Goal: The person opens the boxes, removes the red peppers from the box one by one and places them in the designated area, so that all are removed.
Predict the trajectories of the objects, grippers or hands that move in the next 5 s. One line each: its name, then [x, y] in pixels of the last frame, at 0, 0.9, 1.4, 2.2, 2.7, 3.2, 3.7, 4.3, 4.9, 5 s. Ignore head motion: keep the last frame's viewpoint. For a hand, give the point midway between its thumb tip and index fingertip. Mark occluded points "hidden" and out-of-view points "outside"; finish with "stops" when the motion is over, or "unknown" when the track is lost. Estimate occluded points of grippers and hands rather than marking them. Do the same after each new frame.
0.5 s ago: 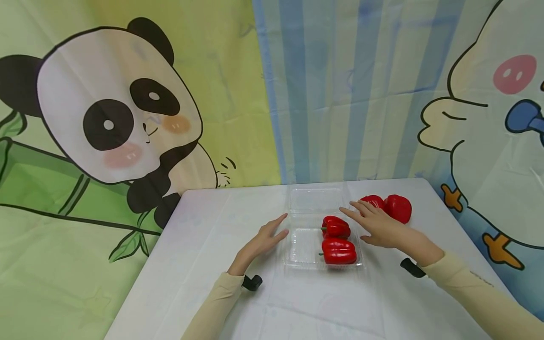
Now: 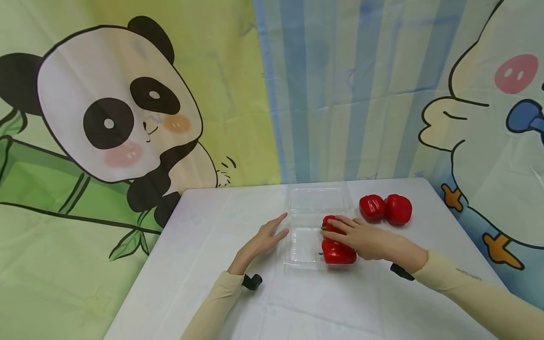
red bell pepper: [339, 252] [339, 252] [338, 251] [331, 249] [331, 248] [334, 245] [340, 243] [354, 240] [367, 236] [369, 235]
right hand: [341, 246] [338, 262] [337, 260] [330, 256] [333, 256] [335, 255] [341, 252] [355, 246] [367, 243] [370, 241]

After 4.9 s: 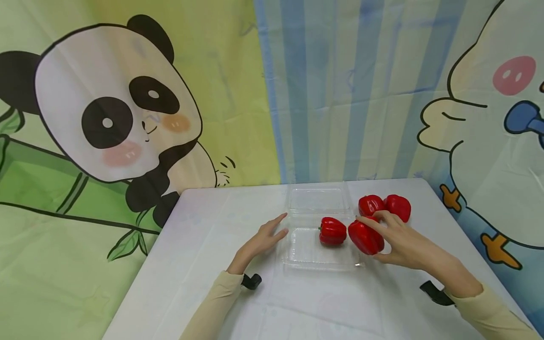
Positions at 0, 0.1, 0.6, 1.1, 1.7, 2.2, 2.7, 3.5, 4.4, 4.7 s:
red bell pepper: [366, 236] [369, 235] [380, 232] [379, 237] [379, 233] stops
right hand: [367, 243] [370, 241] [379, 237] [378, 241] [377, 236] [376, 234] [375, 234] [364, 228] [336, 232] [333, 233]

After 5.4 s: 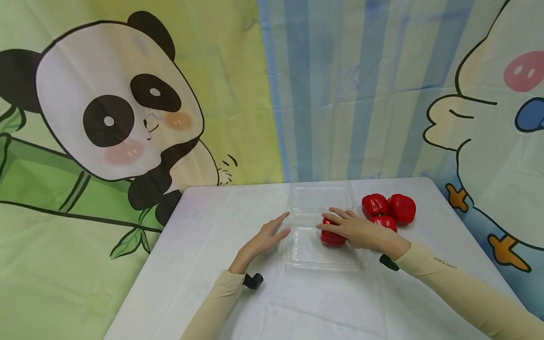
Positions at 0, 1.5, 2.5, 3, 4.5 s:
red bell pepper: [334, 231] [336, 230] [346, 227] [355, 225] [418, 234]
right hand: [333, 237] [336, 237] [347, 235] [354, 233] [415, 241]

